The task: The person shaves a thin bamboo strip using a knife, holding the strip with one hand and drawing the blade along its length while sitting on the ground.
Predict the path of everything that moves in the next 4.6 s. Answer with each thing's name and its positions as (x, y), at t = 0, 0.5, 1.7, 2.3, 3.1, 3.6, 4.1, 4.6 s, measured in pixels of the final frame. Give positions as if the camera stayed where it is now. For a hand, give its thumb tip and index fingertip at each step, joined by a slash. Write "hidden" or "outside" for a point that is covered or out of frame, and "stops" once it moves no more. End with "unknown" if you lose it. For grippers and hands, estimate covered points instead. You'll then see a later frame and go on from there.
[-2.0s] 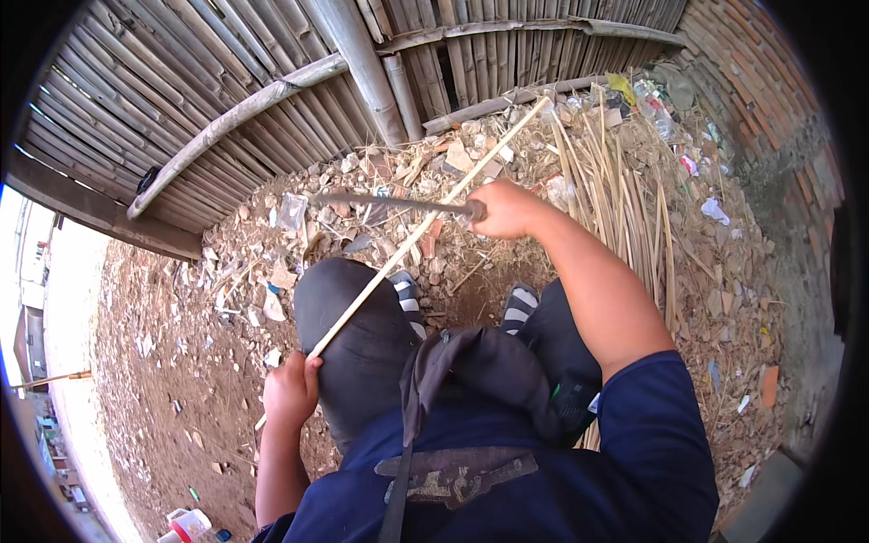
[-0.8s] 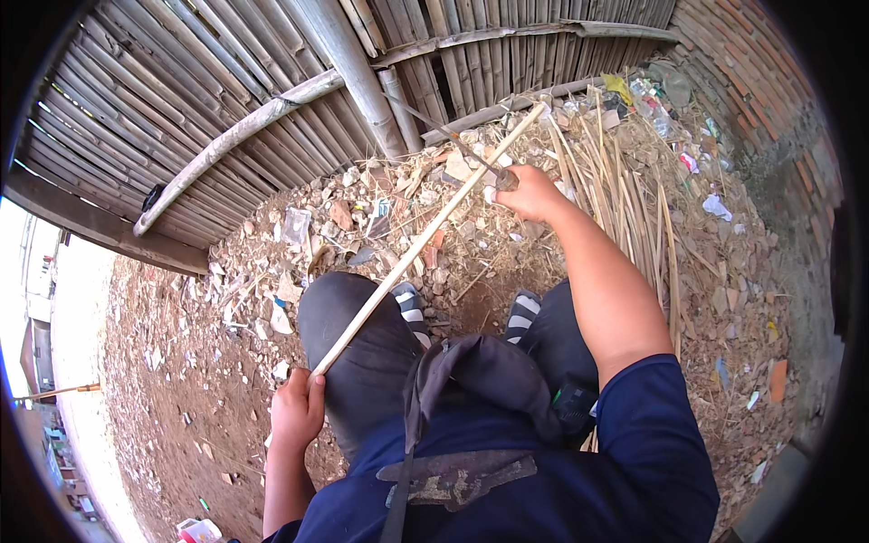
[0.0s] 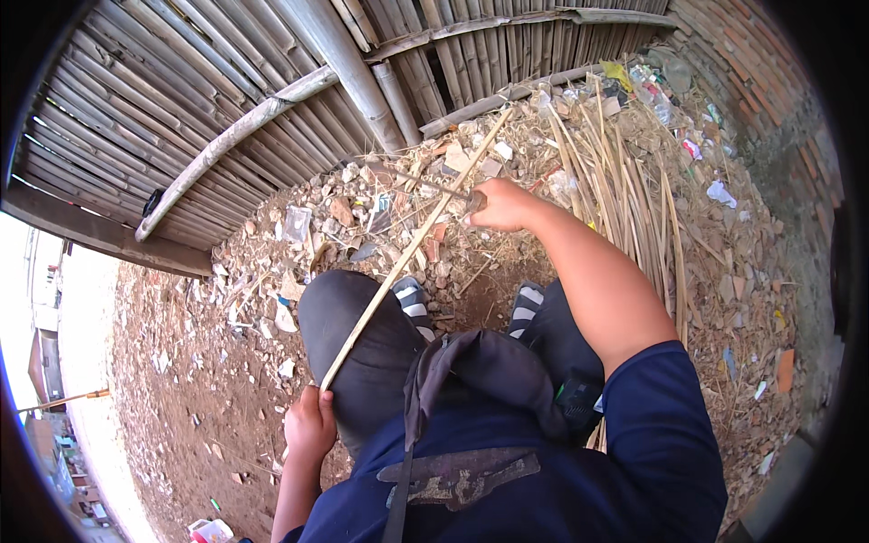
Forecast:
thin bamboo strip: (398, 266) (398, 268) (396, 274) (395, 264) (399, 264) (400, 259) (396, 256) (392, 249)
long knife with wooden handle: (432, 185) (424, 180) (447, 160) (447, 181) (456, 170) (410, 192) (424, 164) (434, 152)
right hand: (470, 225)/(479, 219) (470, 226)/(478, 218) (478, 207)/(487, 202) (473, 215)/(479, 210) (482, 210)/(488, 204) (470, 230)/(480, 221) (475, 210)/(481, 198) (478, 201)/(485, 194)

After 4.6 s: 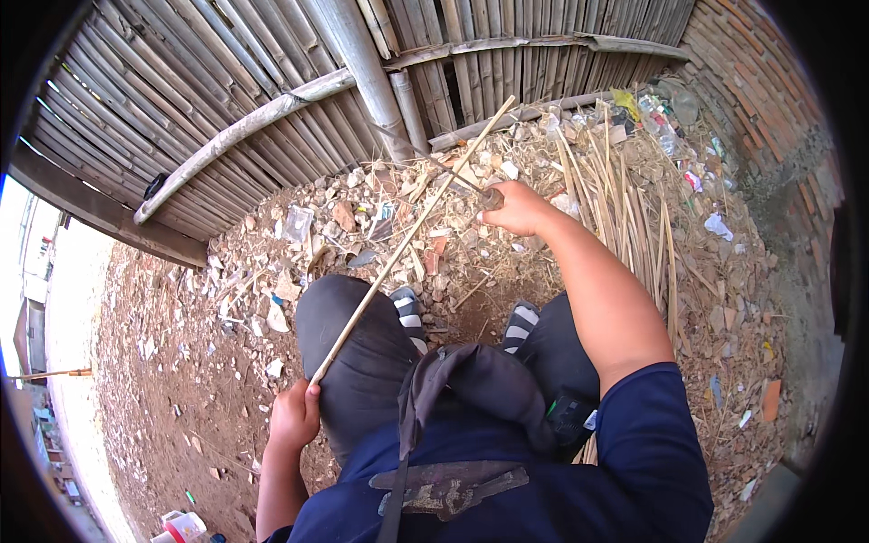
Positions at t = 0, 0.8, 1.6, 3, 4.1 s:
thin bamboo strip: (392, 259) (389, 257) (388, 267) (395, 281) (393, 278)
long knife with wooden handle: (443, 167) (414, 195) (394, 236) (416, 202) (436, 179)
right hand: (482, 218)/(488, 212) (472, 236)/(472, 227) (467, 249)/(471, 234) (478, 240)/(483, 232) (487, 219)/(487, 210)

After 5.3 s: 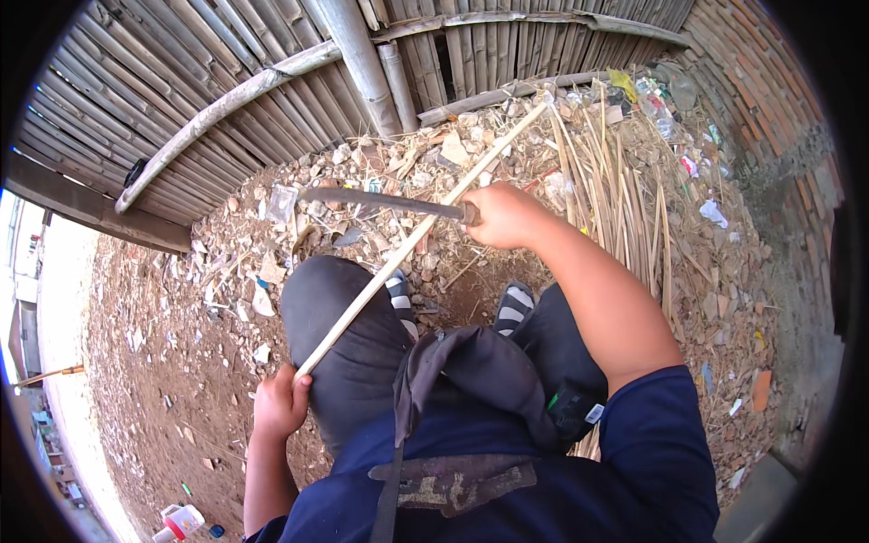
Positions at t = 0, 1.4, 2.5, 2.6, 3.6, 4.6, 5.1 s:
thin bamboo strip: (395, 261) (395, 248) (395, 252) (397, 253) (401, 247) (394, 232) (394, 239)
long knife with wooden handle: (399, 202) (388, 221) (435, 159) (393, 212) (403, 195) (428, 161) (482, 151)
right hand: (473, 223)/(483, 216) (466, 239)/(466, 229) (487, 209)/(495, 202) (477, 231)/(479, 223) (482, 222)/(486, 216) (484, 208)/(490, 203) (500, 194)/(509, 190)

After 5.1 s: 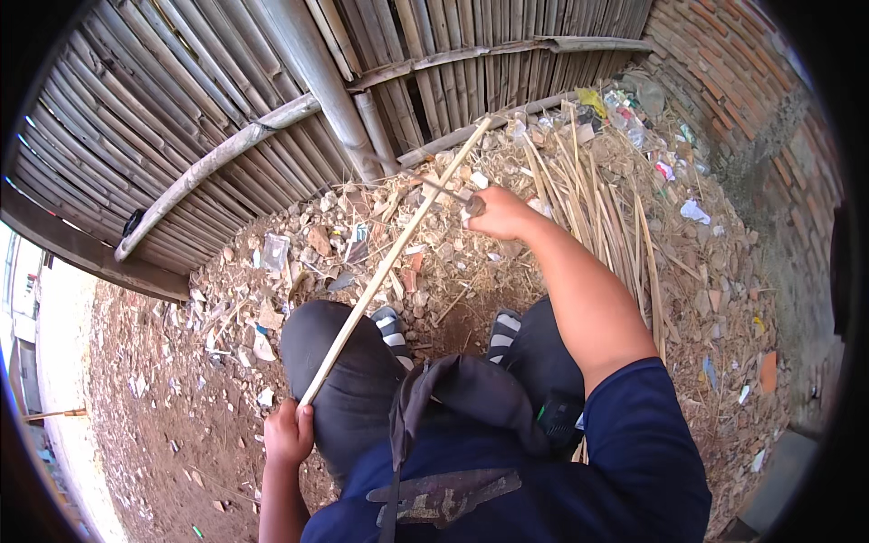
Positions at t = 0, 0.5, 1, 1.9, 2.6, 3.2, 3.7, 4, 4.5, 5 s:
thin bamboo strip: (375, 284) (375, 279) (367, 275) (362, 287) (367, 297) (373, 300) (381, 303) (379, 294) stops
long knife with wooden handle: (445, 191) (439, 194) (416, 197) (383, 221) (406, 215) (364, 272) (374, 253) (371, 243) (402, 216) (366, 253)
right hand: (467, 230)/(475, 223) (473, 231)/(478, 226) (458, 234)/(466, 225) (443, 257)/(452, 245) (449, 251)/(455, 247) (438, 276)/(442, 270) (440, 281)/(443, 270) (434, 271)/(445, 266) (447, 252)/(455, 245) (438, 267)/(446, 264)

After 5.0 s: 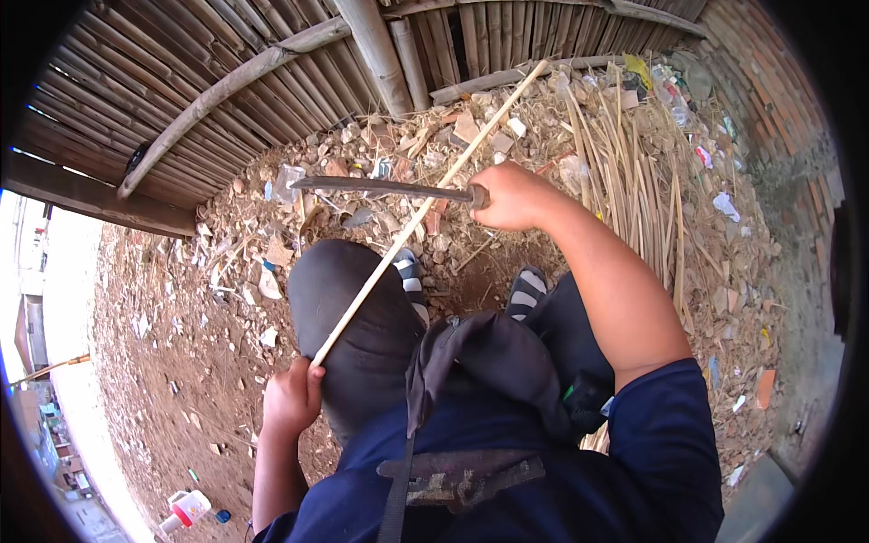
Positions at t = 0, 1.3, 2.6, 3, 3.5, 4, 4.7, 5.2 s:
thin bamboo strip: (406, 233) (408, 240) (407, 230) (409, 228) (390, 232) (391, 222) (403, 238) (400, 242)
long knife with wooden handle: (399, 187) (403, 193) (473, 144) (479, 92) (408, 170) (417, 154) (397, 196) (449, 137)
right hand: (479, 213)/(488, 211) (474, 223)/(479, 213) (493, 183)/(506, 175) (512, 164)/(518, 156) (477, 207)/(481, 182) (480, 201)/(485, 190) (465, 229)/(474, 218) (497, 197)/(500, 186)

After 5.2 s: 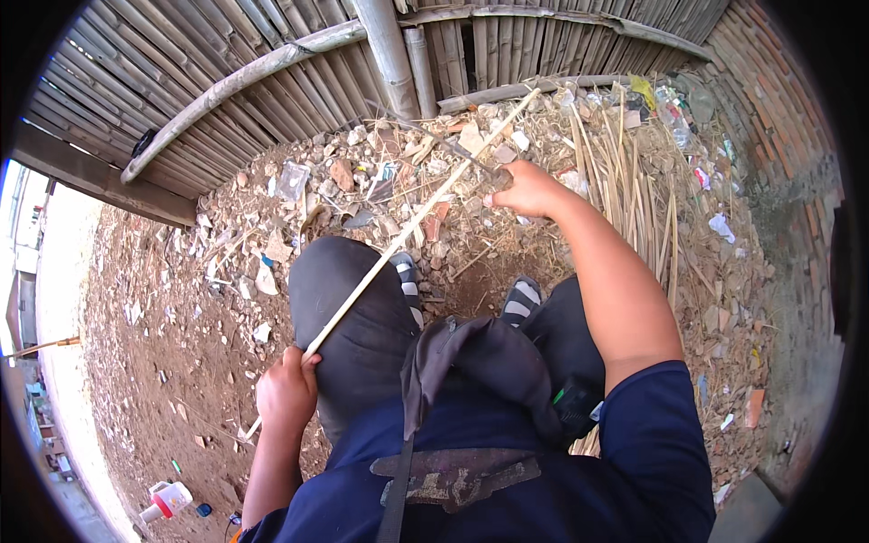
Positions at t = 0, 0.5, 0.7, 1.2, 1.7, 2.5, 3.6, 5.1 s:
thin bamboo strip: (396, 244) (399, 240) (400, 243) (401, 237) (401, 240) (400, 237) (403, 247) (405, 220)
long knife with wooden handle: (448, 144) (415, 179) (422, 170) (404, 178) (408, 182) (416, 177) (470, 152) (478, 146)
right hand: (492, 204)/(496, 193) (476, 218)/(482, 204) (481, 213)/(485, 202) (467, 228)/(473, 217) (470, 218)/(479, 203) (486, 213)/(492, 202) (499, 199)/(510, 190) (502, 182)/(512, 186)

